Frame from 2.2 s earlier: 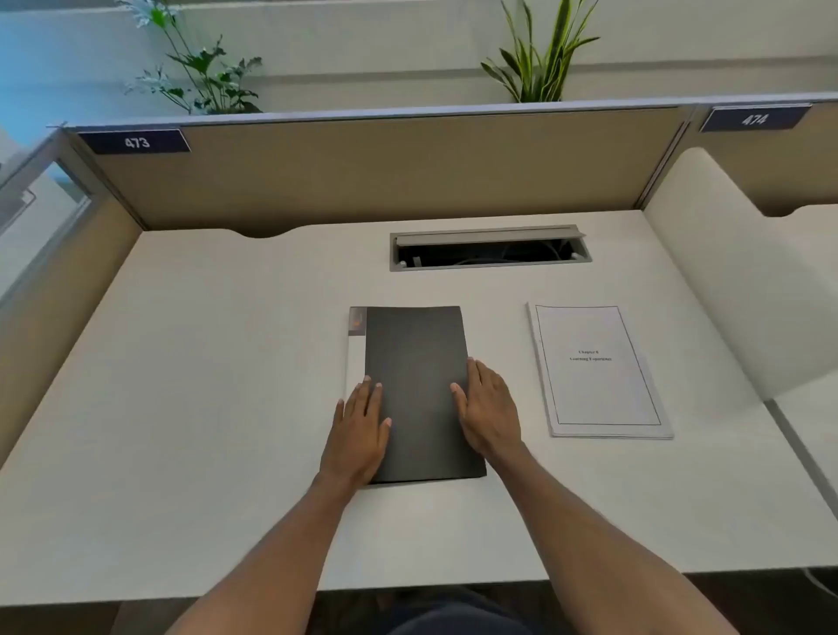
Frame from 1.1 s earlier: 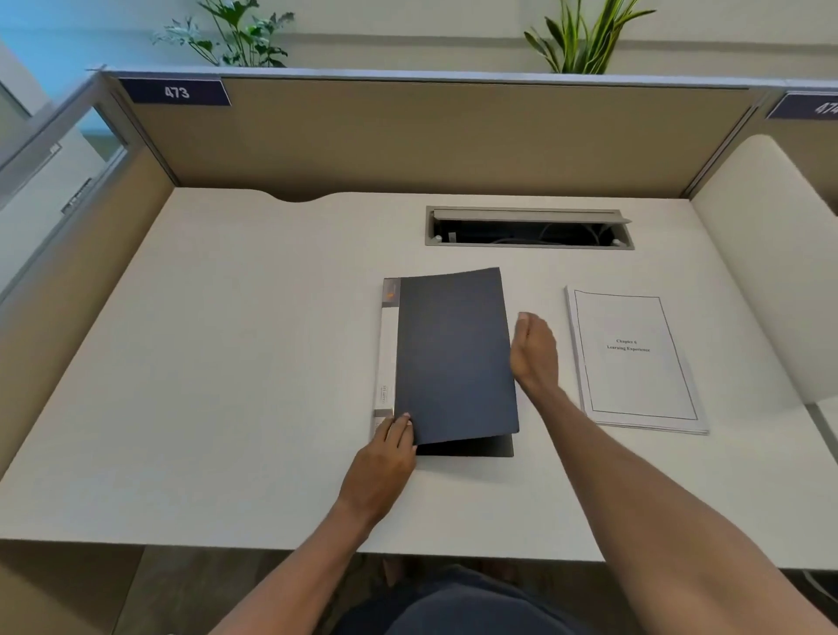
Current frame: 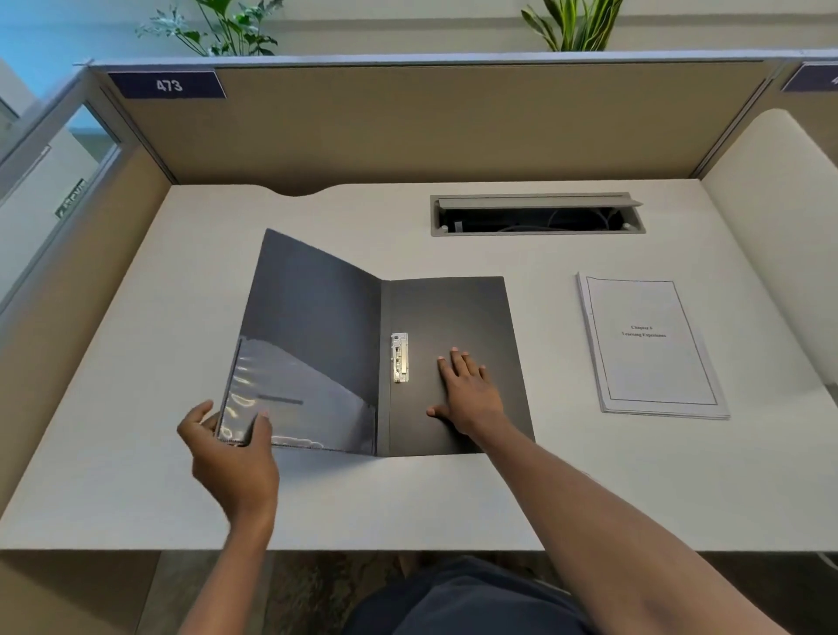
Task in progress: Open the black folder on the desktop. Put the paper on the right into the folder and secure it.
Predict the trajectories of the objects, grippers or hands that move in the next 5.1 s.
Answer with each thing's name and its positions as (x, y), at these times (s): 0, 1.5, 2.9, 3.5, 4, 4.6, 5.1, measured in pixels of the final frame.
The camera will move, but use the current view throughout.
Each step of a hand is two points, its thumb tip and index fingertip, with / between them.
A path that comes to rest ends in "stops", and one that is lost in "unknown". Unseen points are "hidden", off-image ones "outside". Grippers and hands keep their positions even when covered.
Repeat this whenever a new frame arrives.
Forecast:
left hand: (267, 414)/(215, 403) (411, 387)/(364, 355) (410, 391)/(365, 354) (410, 390)/(364, 356) (410, 389)/(365, 353) (410, 388)/(365, 354) (449, 373)/(425, 346)
right hand: (429, 406)/(444, 353) (410, 379)/(435, 344) (393, 367)/(433, 342) (385, 328)/(390, 336) (403, 311)/(390, 312) (408, 307)/(403, 301) (487, 334)/(494, 324)

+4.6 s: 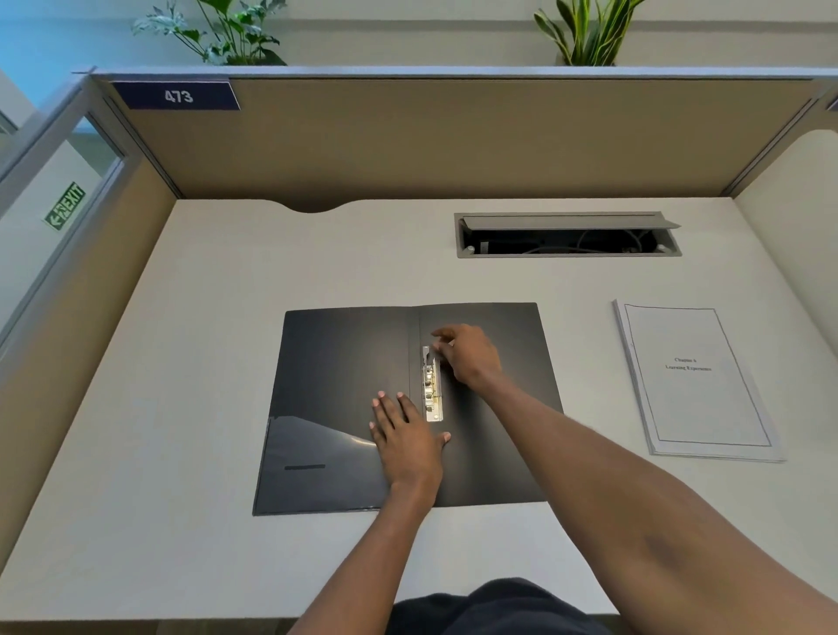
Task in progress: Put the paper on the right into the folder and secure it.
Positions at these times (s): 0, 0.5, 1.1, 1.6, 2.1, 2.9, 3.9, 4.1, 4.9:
stack of white printed paper: (693, 377) (693, 377) (693, 377) (695, 377) (702, 379) (668, 376) (527, 391) (517, 391) (496, 391)
left hand: (445, 429)/(396, 392) (492, 417)/(464, 386) (648, 395)/(626, 380) (674, 399)/(640, 382) (655, 394)/(663, 385) (613, 391)/(604, 386) (421, 403)/(404, 362) (433, 430)/(405, 366) (439, 433)/(412, 375)
right hand: (442, 342)/(435, 333) (529, 372)/(534, 359) (721, 376)/(726, 367) (729, 384)/(756, 383) (723, 389)/(755, 382) (726, 373)/(725, 380) (582, 395)/(574, 389) (573, 396)/(564, 389) (549, 390)/(551, 385)

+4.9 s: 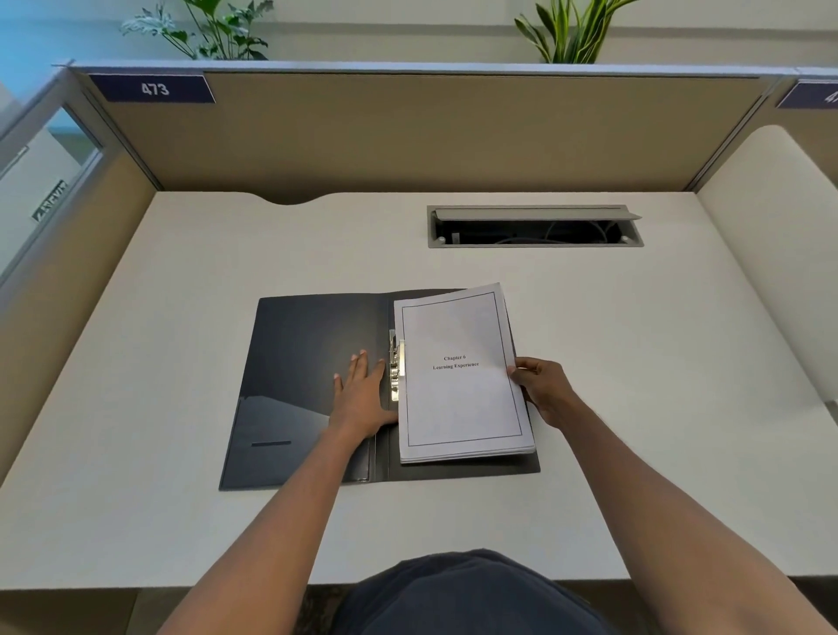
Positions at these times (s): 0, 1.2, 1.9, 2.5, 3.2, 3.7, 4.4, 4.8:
left hand: (402, 412)/(378, 357) (388, 319)/(392, 324) (388, 309)/(401, 306) (420, 304)/(434, 297) (424, 304)/(440, 296) (408, 292)/(414, 293) (392, 300)/(400, 305) (390, 302)/(398, 309)
right hand: (509, 371)/(512, 367) (504, 372)/(513, 368) (518, 382)/(517, 386) (477, 475)/(470, 468) (465, 464)/(457, 458) (514, 406)/(517, 393) (504, 401)/(513, 382) (501, 403)/(516, 377)

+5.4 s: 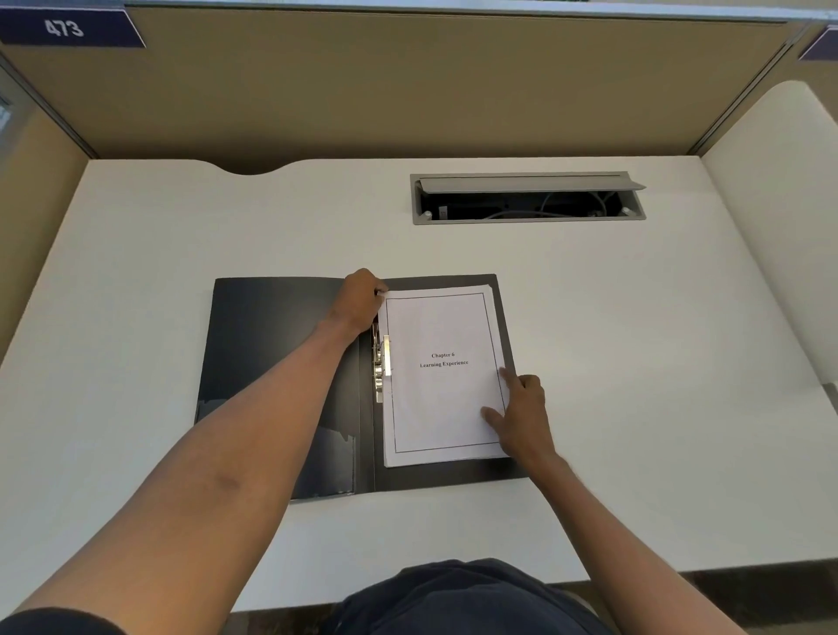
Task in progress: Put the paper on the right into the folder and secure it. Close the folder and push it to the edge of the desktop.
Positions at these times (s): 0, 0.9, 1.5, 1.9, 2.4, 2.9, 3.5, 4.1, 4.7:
left hand: (370, 295)/(377, 294) (372, 323)/(375, 327) (377, 360)/(375, 362) (379, 392)/(364, 391) (383, 393)/(362, 401) (381, 396)/(361, 403) (368, 398)/(361, 401) (223, 365)/(197, 351) (206, 344)/(205, 366)
right hand: (488, 408)/(507, 370) (492, 411)/(502, 371) (493, 413)/(501, 373) (492, 410)/(502, 372) (492, 410)/(501, 372) (492, 411)/(502, 373) (488, 412)/(501, 380) (413, 444)/(420, 402) (410, 464)/(416, 421)

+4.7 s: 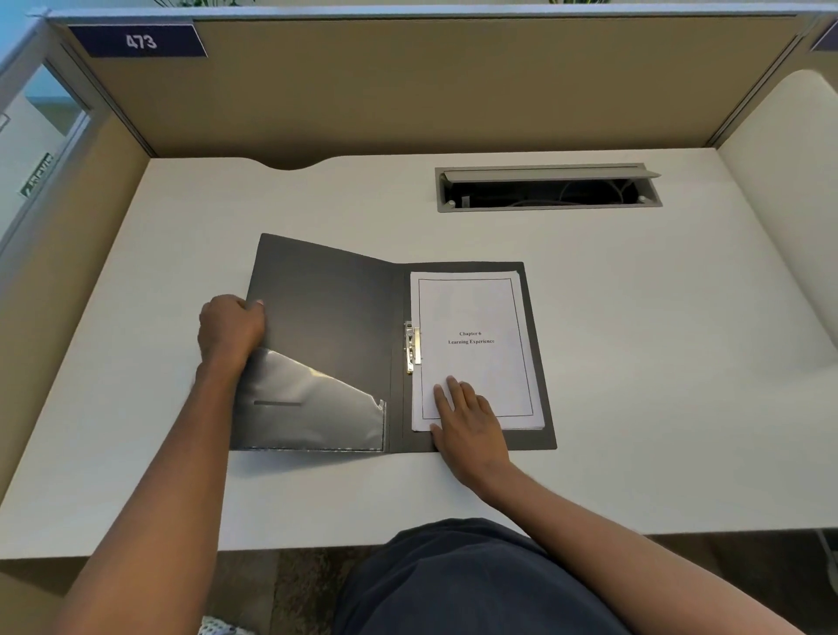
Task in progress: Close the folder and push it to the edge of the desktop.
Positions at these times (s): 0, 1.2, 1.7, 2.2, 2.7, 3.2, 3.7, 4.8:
black folder: (390, 351) (479, 346) (482, 357) (479, 355) (479, 356) (482, 354) (453, 347) (374, 222)
left hand: (256, 305)/(253, 327) (471, 367)/(469, 303) (485, 394)/(478, 332) (468, 368)/(448, 322) (423, 347)/(405, 340) (424, 347)/(415, 330) (393, 340)/(384, 325) (322, 211)/(315, 209)
right hand: (435, 423)/(441, 385) (530, 322)/(528, 303) (531, 372)/(545, 352) (495, 394)/(513, 349) (496, 393)/(511, 348) (530, 367)/(547, 339) (497, 360)/(517, 332) (408, 226)/(428, 214)

